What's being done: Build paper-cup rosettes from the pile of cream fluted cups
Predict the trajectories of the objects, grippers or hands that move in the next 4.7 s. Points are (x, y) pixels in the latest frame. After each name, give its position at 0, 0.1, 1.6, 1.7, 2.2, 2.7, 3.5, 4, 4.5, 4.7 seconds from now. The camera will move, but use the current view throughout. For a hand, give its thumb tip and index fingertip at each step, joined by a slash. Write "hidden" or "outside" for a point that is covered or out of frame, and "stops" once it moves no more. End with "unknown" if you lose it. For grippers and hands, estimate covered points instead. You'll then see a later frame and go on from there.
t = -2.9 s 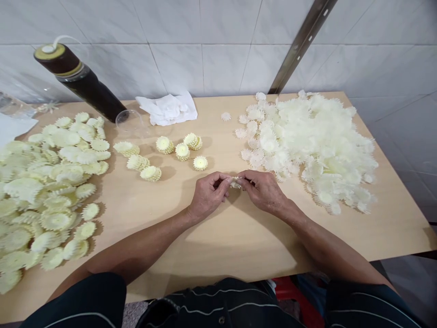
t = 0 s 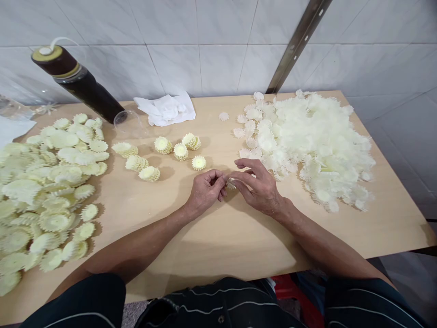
right hand: (236, 181)/(229, 177) (236, 182)/(228, 179) (237, 174)/(234, 176) (237, 174)/(234, 177) (237, 175)/(234, 176) (238, 185)/(233, 188) (276, 159)/(273, 156) (231, 179)/(234, 176) (234, 178)/(233, 182) (237, 178)/(232, 182)

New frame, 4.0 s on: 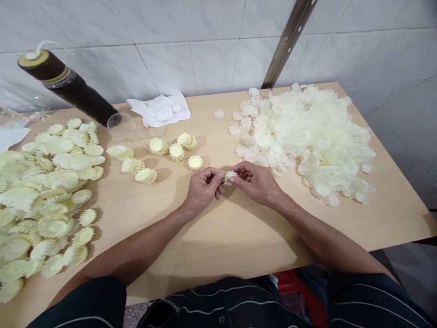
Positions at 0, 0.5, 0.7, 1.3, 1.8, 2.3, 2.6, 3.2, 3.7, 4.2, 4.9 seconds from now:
single translucent fluted cup: hidden hidden hidden hidden hidden hidden hidden (239, 168) (250, 160) hidden hidden
right hand: (227, 178)/(232, 174) (230, 176)/(230, 181) (234, 176)/(229, 180) (239, 171)/(236, 165) (236, 178)/(229, 178) (228, 178)/(230, 179) (226, 178)/(229, 178) (233, 169)/(237, 176) (249, 163)/(249, 169) (277, 151)/(285, 155) (231, 176)/(231, 181)

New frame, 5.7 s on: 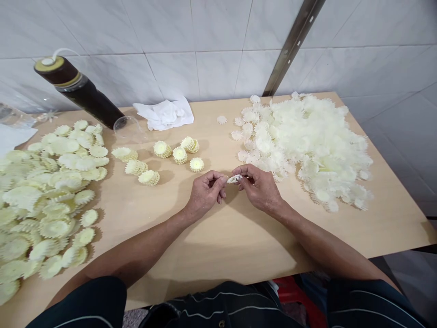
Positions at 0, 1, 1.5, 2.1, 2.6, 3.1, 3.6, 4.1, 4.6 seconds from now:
thin stack of cream fluted cups: (234, 179) (224, 171) (228, 175) (230, 177) (230, 178) (233, 183) (233, 183) (234, 178) (229, 172)
single translucent fluted cup: hidden (252, 159) (260, 165) hidden hidden hidden hidden hidden hidden
left hand: (229, 177)/(225, 185) (222, 170)/(218, 179) (225, 173)/(221, 179) (227, 174)/(224, 181) (227, 175)/(225, 181) (233, 178)/(228, 185) (231, 179)/(228, 186) (230, 177)/(226, 186) (227, 174)/(223, 182)
right hand: (239, 177)/(233, 174) (255, 156)/(255, 158) (253, 165)/(263, 160) (272, 161)/(278, 151) (290, 156)/(287, 143) (233, 184)/(233, 177) (235, 180)/(234, 186) (237, 173)/(232, 178) (249, 163)/(241, 164)

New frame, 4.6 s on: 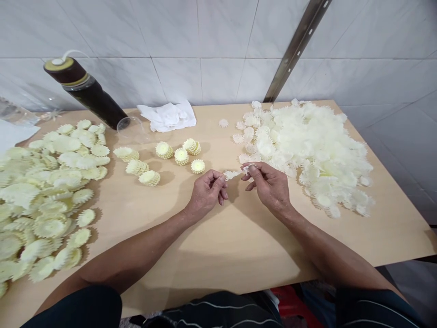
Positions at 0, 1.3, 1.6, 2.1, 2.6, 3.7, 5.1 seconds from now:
small stack of yellowish fluted cups: (198, 165) (198, 165) (198, 165) (198, 165) (198, 166) (202, 166) (216, 152)
left hand: (229, 176)/(224, 184) (233, 196)/(238, 197) (225, 190)/(233, 190) (200, 175)/(203, 167) (193, 172)/(193, 164) (195, 170)/(196, 163) (194, 172)/(197, 168)
right hand: (251, 165)/(243, 167) (240, 182)/(228, 169) (255, 169)/(252, 155) (250, 171)/(244, 166) (201, 177)/(197, 157) (199, 173)/(202, 163) (211, 157)/(211, 145)

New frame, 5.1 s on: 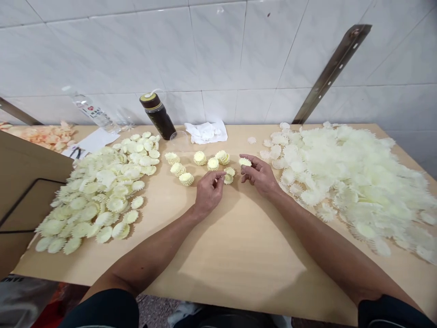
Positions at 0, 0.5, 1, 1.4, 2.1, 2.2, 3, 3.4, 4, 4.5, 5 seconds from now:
small stack of yellowish fluted cups: (245, 162) (247, 164) (250, 162) (258, 171) (261, 173) (260, 172) (258, 176) (256, 177) (267, 170) (261, 176) (259, 175)
left hand: (224, 177)/(226, 174) (227, 181)/(231, 178) (247, 197)/(254, 196) (268, 201)/(275, 203) (255, 180)/(252, 175) (256, 180)/(253, 176) (259, 177)/(252, 182) (256, 179)/(251, 180) (255, 179)/(251, 176) (256, 179)/(253, 178) (258, 181)/(255, 185)
right hand: (240, 165)/(240, 156) (240, 163)/(241, 163) (248, 157)/(248, 158) (259, 168)/(258, 176) (259, 177)/(255, 169) (258, 178)/(254, 170) (256, 183)/(249, 175) (257, 181)/(247, 177) (267, 168)/(258, 164) (259, 177)/(255, 173) (259, 178)/(252, 171)

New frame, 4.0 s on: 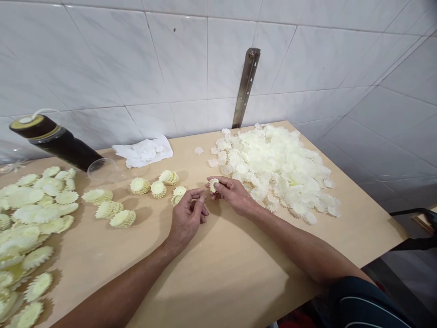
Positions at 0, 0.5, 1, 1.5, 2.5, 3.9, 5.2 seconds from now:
small stack of yellowish fluted cups: (214, 185) (210, 192) (209, 191) (213, 196) (212, 189) (214, 199) (208, 192)
left hand: (206, 196)/(204, 192) (206, 196)/(206, 193) (209, 198)/(209, 201) stops
right hand: (213, 183)/(207, 178) (208, 194)/(206, 189) (208, 194)/(203, 187) (207, 200)/(206, 193) (209, 194)/(209, 183) (207, 193)/(224, 204) (207, 196)/(204, 188)

